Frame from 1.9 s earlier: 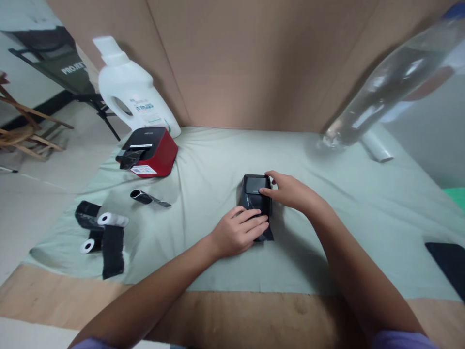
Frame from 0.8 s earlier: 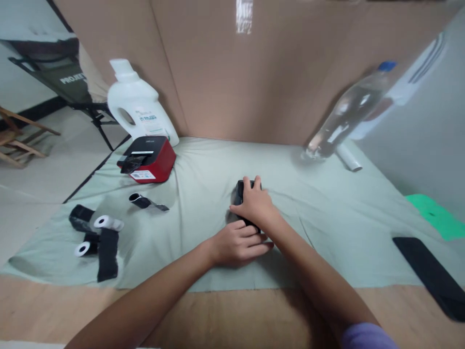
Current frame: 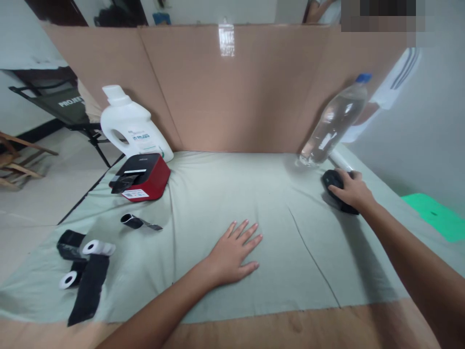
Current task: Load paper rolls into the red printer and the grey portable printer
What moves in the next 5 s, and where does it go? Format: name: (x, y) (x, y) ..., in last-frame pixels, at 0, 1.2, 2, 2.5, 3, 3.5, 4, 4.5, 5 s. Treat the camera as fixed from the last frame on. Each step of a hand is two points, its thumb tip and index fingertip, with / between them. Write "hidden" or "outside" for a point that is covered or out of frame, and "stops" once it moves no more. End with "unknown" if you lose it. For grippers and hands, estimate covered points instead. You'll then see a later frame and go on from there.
red printer with black lid: (143, 177) (170, 166) (252, 210) (251, 211) (251, 211) (251, 212) (251, 213) (251, 212) (251, 208)
left hand: (258, 266)/(262, 237) (149, 169)/(156, 166) (234, 211)/(229, 192) (232, 214)/(228, 193) (232, 216)/(229, 189) (232, 217)/(226, 187) (231, 218)/(238, 204) (243, 241)/(251, 227) (244, 241)/(252, 228)

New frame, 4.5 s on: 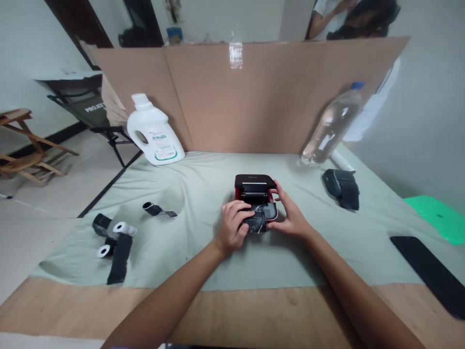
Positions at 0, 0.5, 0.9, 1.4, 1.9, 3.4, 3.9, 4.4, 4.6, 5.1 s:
black paper roll with white end: hidden (252, 197) (251, 194) (241, 186) (168, 190) stops
black paper roll with white end: (124, 229) (124, 229) (124, 229) (124, 229) (124, 229) (206, 190) (238, 188) (232, 188) (230, 188) (248, 189)
left hand: (248, 224)/(255, 214) (248, 223)/(256, 215) (248, 223)/(256, 214) (222, 198)/(231, 199) (230, 199)/(234, 203) unknown
right hand: (266, 226)/(278, 182) (270, 191)/(262, 193) (252, 199)/(250, 200) (240, 186)/(237, 177) (163, 181)/(164, 185) (204, 194)/(203, 183) (242, 187)/(231, 182) (235, 185)/(229, 182) (232, 188)/(229, 183) (251, 193)/(247, 193)

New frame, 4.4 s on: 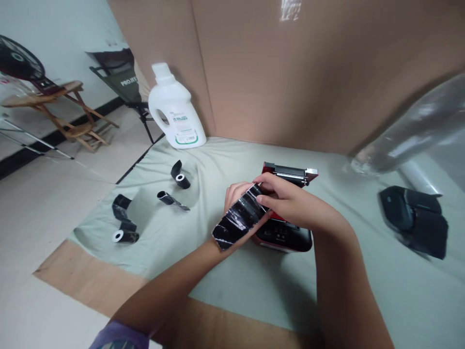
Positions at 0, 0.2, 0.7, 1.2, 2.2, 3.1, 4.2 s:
black paper roll with white end: (182, 180) (182, 180) (182, 180) (182, 180) (182, 180) (182, 180) (152, 231)
black paper roll with white end: (254, 199) (253, 199) (276, 207) (276, 208) (280, 211) hidden hidden
left hand: (273, 209)/(258, 187) (266, 209)/(256, 186) (267, 231)/(279, 215) (275, 258)/(290, 255) (273, 249)/(283, 250) (217, 190)/(221, 187) (161, 221)/(144, 232)
right hand: (259, 197)/(252, 191) (256, 200)/(252, 192) (279, 211)/(274, 211) (287, 210)/(274, 209) (313, 184)/(310, 186) (302, 212)/(301, 192) (303, 212)/(301, 191)

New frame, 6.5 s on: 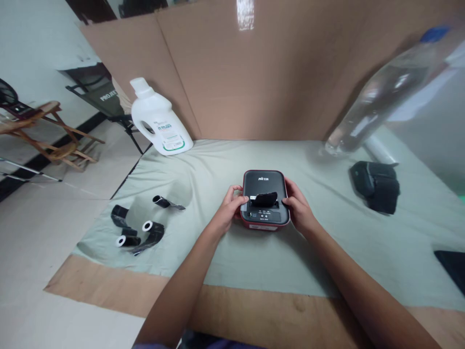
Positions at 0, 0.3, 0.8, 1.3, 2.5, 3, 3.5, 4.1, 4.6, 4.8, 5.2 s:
grey portable printer: (373, 183) (373, 183) (373, 183) (373, 183) (373, 183) (373, 183) (371, 185) (335, 184) (257, 197) (258, 200) (260, 201)
red printer with black lid: (264, 200) (265, 200) (266, 200) (266, 201) (172, 161) stops
left hand: (250, 197)/(243, 191) (249, 197)/(245, 192) (247, 198)/(244, 194) (243, 206)/(247, 195) (153, 165)/(156, 162) (162, 169)/(160, 155) (270, 259)/(284, 243) (268, 260)/(282, 244) (266, 267)/(278, 257) (259, 262)/(265, 264) (242, 202)/(248, 190)
right hand: (282, 200)/(280, 178) (282, 198)/(281, 178) (282, 198)/(280, 178) (281, 221)/(276, 199) unknown

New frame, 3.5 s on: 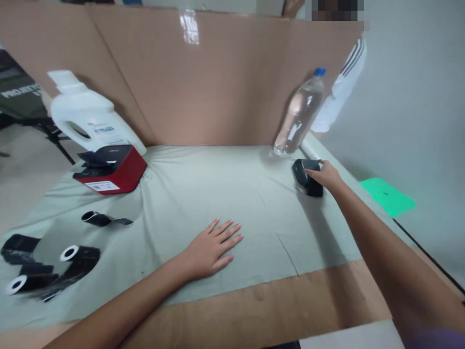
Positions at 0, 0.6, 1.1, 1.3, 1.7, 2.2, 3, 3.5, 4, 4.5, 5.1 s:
grey portable printer: (307, 176) (281, 178) (218, 197) (219, 200) (220, 202) (221, 202) (220, 204) (220, 204) (220, 202) stops
left hand: (231, 257)/(243, 238) (229, 258)/(242, 238) (226, 265)/(238, 252) (217, 261)/(224, 261) (200, 204)/(206, 191) (202, 209)/(208, 195) (201, 209)/(208, 193) (199, 212)/(208, 197) (197, 211)/(207, 196) (198, 210)/(206, 194) (201, 199)/(206, 180)
right hand: (304, 169)/(319, 164) (269, 177)/(283, 165) (201, 203)/(216, 184) (201, 202)/(219, 181) (227, 188)/(225, 181) (228, 189)/(229, 180) (228, 192)/(229, 183) (230, 191)/(229, 184) (231, 192)/(227, 184) (231, 193)/(228, 185) (231, 194)/(231, 181)

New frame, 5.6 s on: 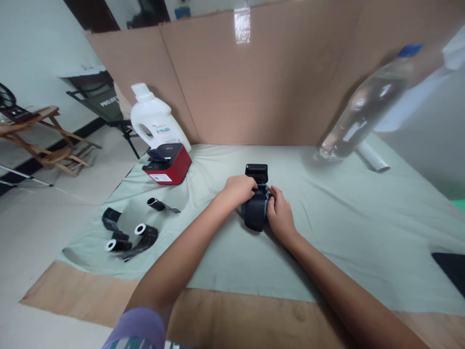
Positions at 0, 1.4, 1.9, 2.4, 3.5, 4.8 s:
black paper roll with white end: (146, 232) hidden hidden hidden (206, 235) (252, 201)
black paper roll with white end: (256, 193) (123, 246) (142, 215) (160, 215) (166, 223) (166, 223)
left hand: (252, 193)/(256, 191) (134, 244)/(128, 255) (150, 209)/(139, 211) (171, 216)/(157, 215) (200, 236)/(198, 219) (250, 233)/(254, 219)
right hand: (271, 199)/(268, 187) (270, 198)/(267, 187) (270, 198)/(265, 189) (269, 198)/(265, 189) (248, 194)/(243, 199) (262, 192)/(253, 186)

